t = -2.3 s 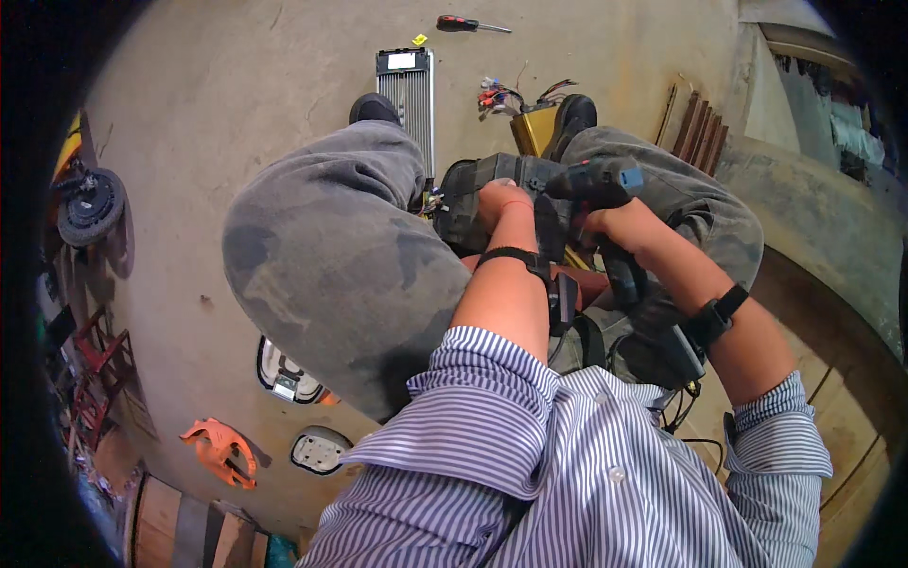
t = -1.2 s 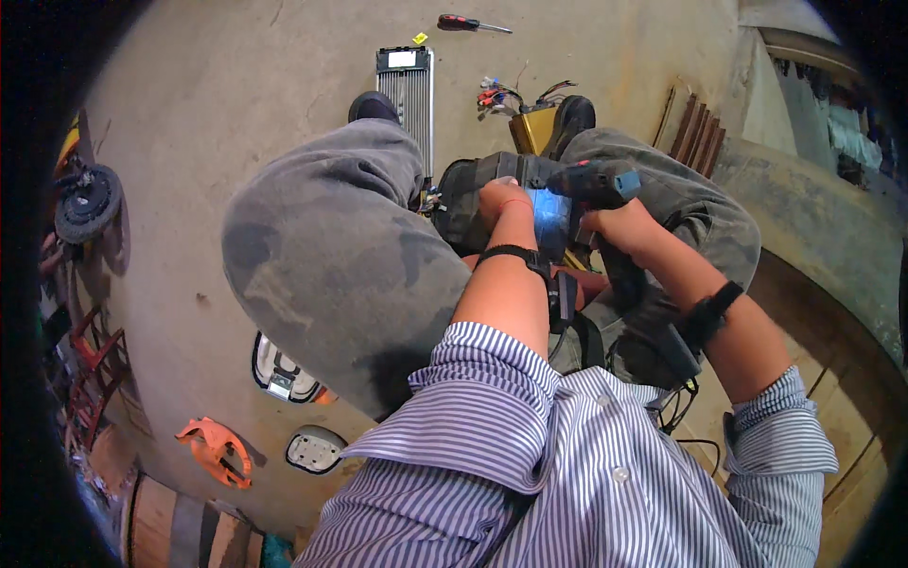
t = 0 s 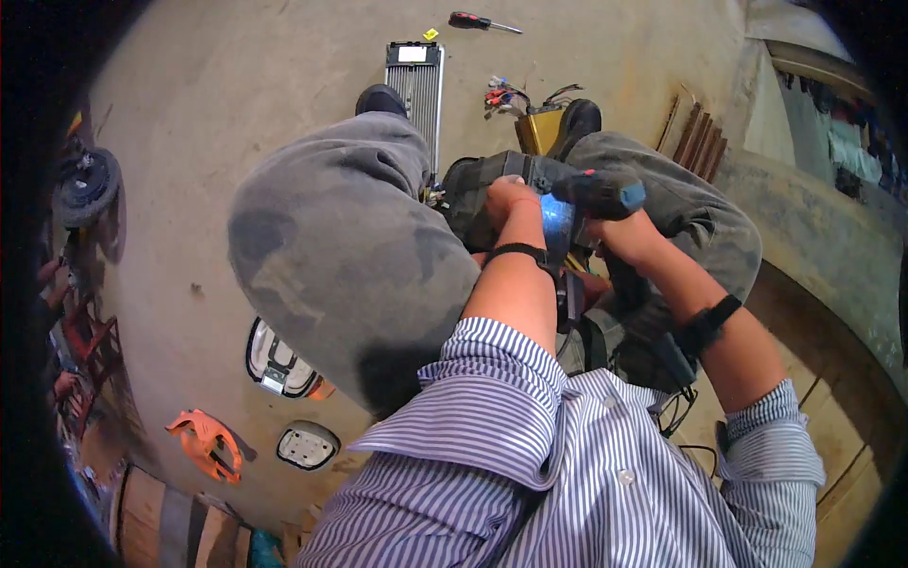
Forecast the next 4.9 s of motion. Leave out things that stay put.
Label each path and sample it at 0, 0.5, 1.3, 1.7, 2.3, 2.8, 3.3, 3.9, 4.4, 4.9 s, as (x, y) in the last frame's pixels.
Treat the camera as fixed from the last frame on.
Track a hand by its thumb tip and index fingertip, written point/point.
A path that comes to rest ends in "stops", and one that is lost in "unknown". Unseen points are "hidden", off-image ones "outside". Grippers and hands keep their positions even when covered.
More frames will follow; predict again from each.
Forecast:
blue and black cordless drill: (606, 209) (604, 211) (604, 207) (607, 204) (608, 205) (609, 203) (611, 200) (612, 201) (611, 193) (615, 192)
right hand: (589, 227)/(579, 185) (588, 229)/(579, 184) (590, 228)/(579, 188) (590, 222)/(585, 204) (592, 221)/(588, 197) (596, 222)/(594, 211) (597, 217)/(595, 211) (597, 217)/(598, 217) (598, 211)/(595, 209) (598, 208)/(597, 211)

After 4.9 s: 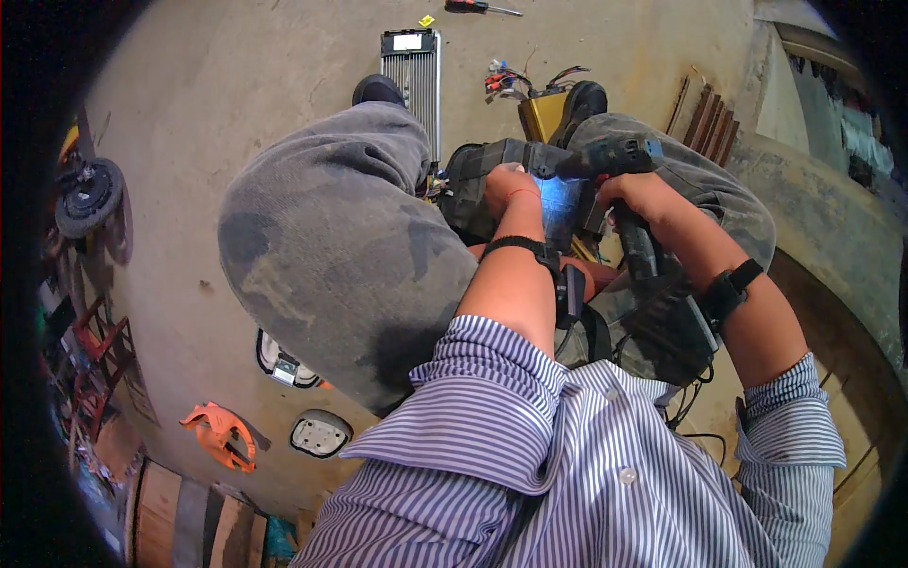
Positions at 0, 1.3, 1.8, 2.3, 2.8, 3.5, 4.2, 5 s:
blue and black cordless drill: (620, 179) (598, 189) (610, 187) (617, 190) (617, 190) (623, 187) (665, 168) (717, 174)
right hand: (602, 196)/(601, 198) (595, 207)/(584, 182) (599, 202)/(585, 181) (597, 208)/(595, 206) (596, 204)/(592, 195) (604, 206)/(600, 208) (652, 155)/(637, 159) (721, 152)/(704, 146)

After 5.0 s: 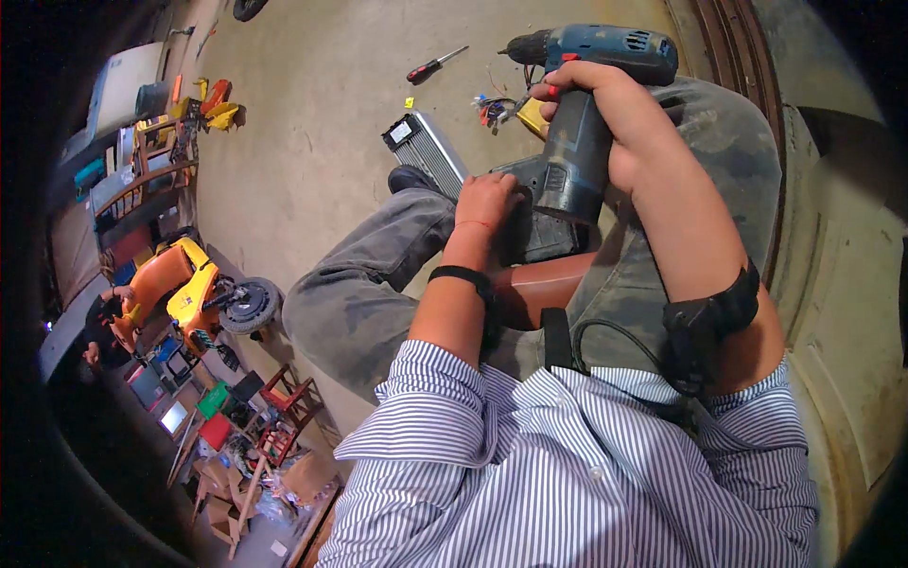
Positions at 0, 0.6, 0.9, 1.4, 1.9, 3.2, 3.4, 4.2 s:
left hand: (517, 196)/(511, 190) (517, 195)/(513, 189) (512, 193)/(514, 190) (513, 197)/(514, 190) (506, 201)/(505, 193) (263, 138)/(274, 121) (261, 179)/(270, 157) (306, 147)/(328, 146)
right hand: (550, 73)/(541, 82) (546, 75)/(538, 82) (543, 78)/(537, 84) (539, 81)/(535, 86) (537, 81)/(533, 88) (563, 85)/(568, 87) (571, 79)/(577, 82) (574, 62)/(564, 72)

